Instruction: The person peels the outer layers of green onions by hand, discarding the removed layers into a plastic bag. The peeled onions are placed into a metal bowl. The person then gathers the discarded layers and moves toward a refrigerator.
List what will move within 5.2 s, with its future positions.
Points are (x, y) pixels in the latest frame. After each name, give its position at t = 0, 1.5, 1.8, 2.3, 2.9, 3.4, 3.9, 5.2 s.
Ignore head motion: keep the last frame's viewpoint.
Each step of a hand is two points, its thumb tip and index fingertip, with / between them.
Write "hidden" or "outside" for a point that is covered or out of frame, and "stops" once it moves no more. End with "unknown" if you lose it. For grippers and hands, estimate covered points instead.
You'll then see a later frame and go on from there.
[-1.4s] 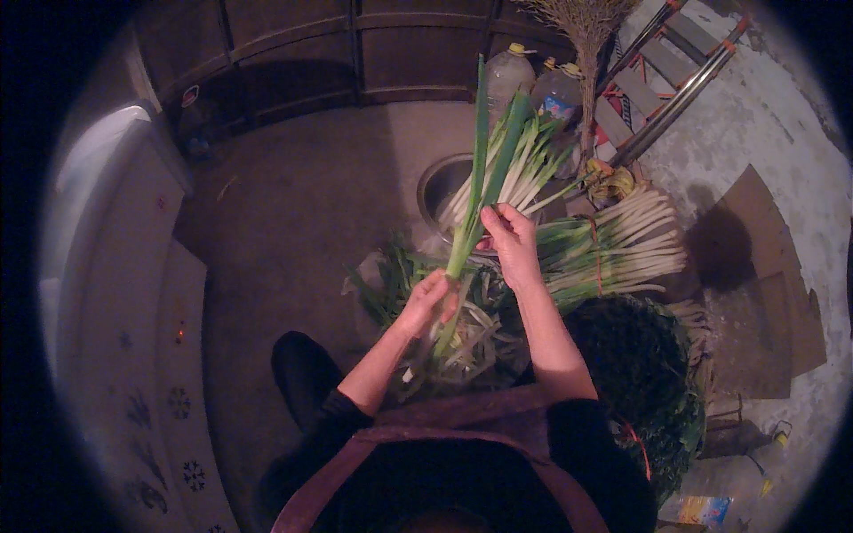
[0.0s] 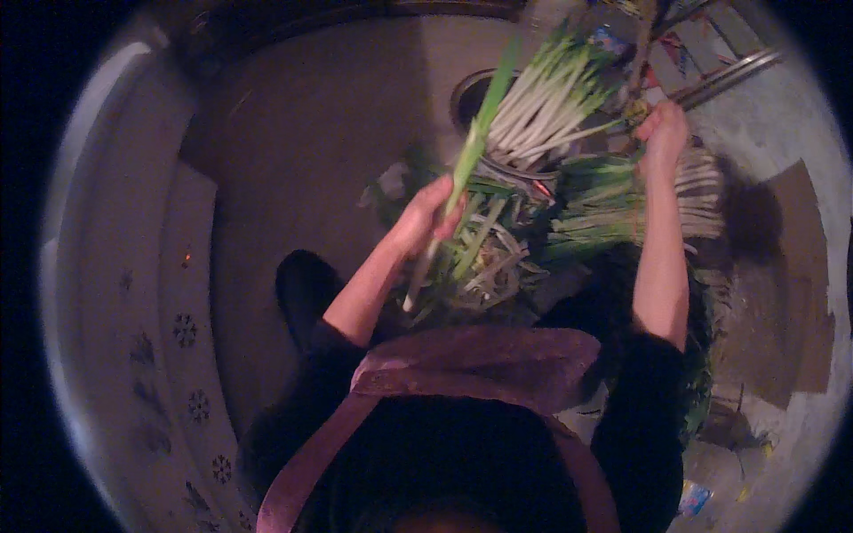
long green onion: (453, 200) (391, 156) (387, 148) (395, 155) (385, 106) (464, 51) (572, 112) hidden
translucent plastic bag with onion scraps: (460, 247) (460, 247) (460, 247) (460, 247) (460, 247) (460, 247) (460, 247) (460, 275)
long outer onion layer: hidden (492, 264) (484, 259) (499, 258) (437, 282) stops
left hand: (447, 174)/(463, 199) (279, 99)/(284, 95) (309, 99)/(323, 98) (334, 115)/(341, 115) (342, 68)/(362, 63) (484, 173)/(481, 169) (443, 261)/(438, 261) (414, 352)/(400, 358)
right hand: (658, 105)/(649, 103) (497, 247)/(492, 245) (482, 235)/(476, 237) (542, 242)/(528, 243) (468, 196)/(453, 206) (519, 187)/(510, 179) (575, 83)/(570, 99) (587, 285)/(590, 284)

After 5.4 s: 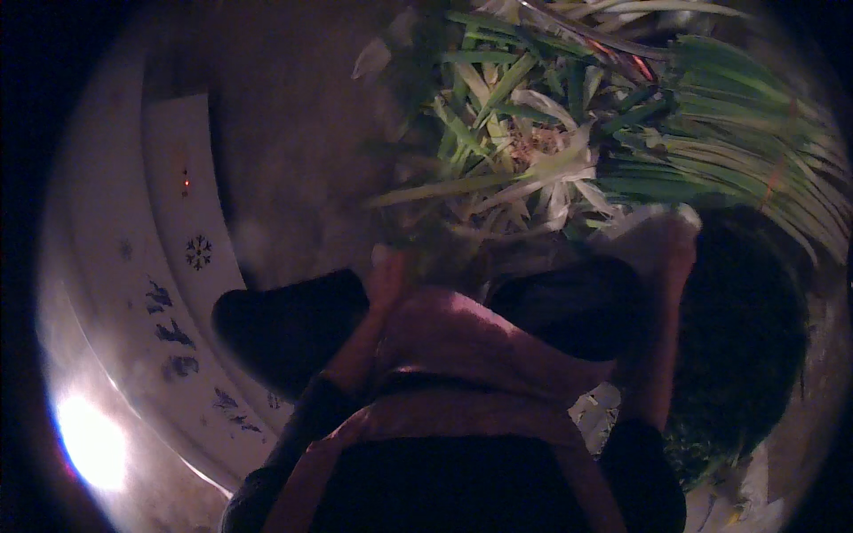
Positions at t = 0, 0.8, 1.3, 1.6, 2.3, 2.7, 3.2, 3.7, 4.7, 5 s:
translucent plastic bag with onion scraps: (513, 153) (493, 157) (467, 163) (455, 169) (513, 133) (512, 127) (476, 128) (464, 142) (441, 152) (461, 168)
red tie ribbon: (634, 64) (634, 64) (647, 87) (658, 104) (470, 181) (478, 153) (468, 182) hidden hidden hidden
long outer onion layer: (453, 188) (415, 125) hidden hidden hidden hidden hidden hidden hidden hidden
left hand: (409, 262)/(407, 264) (480, 228)/(483, 237) (372, 303)/(379, 296) (351, 305)/(348, 297) (436, 238)/(427, 233) (436, 252)/(432, 243) (437, 251)/(435, 245) (410, 166)/(413, 170) (508, 273)/(502, 265) (491, 325)/(490, 304)
right hand: (662, 227)/(667, 214) (533, 193)/(528, 186) (623, 104)/(647, 85) (648, 126)/(655, 123) (511, 194)/(501, 189) (621, 60)/(643, 61) (405, 45)/(402, 38) (413, 150)/(434, 120) (443, 137)/(442, 129) (498, 158)/(487, 143)

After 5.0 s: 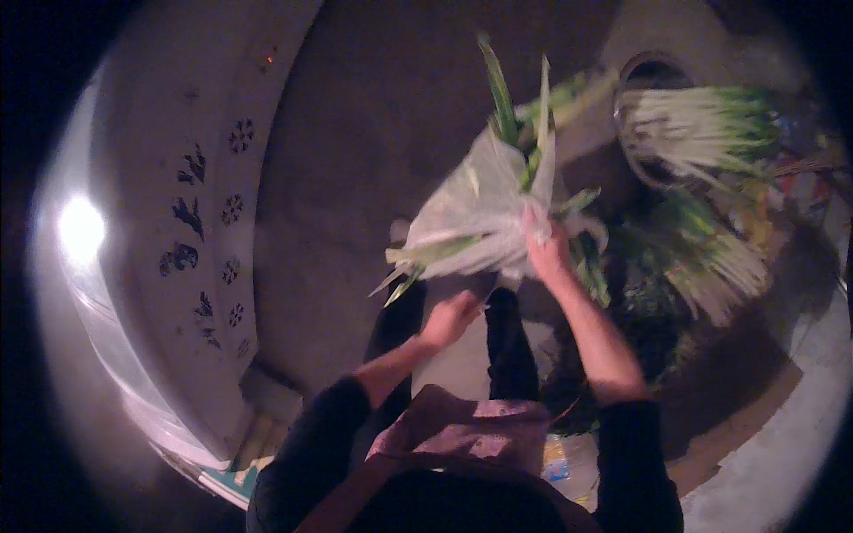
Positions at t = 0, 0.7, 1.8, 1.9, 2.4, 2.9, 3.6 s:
translucent plastic bag with onion scraps: (486, 207) hidden (689, 9) (690, 21) (696, 8) hidden hidden

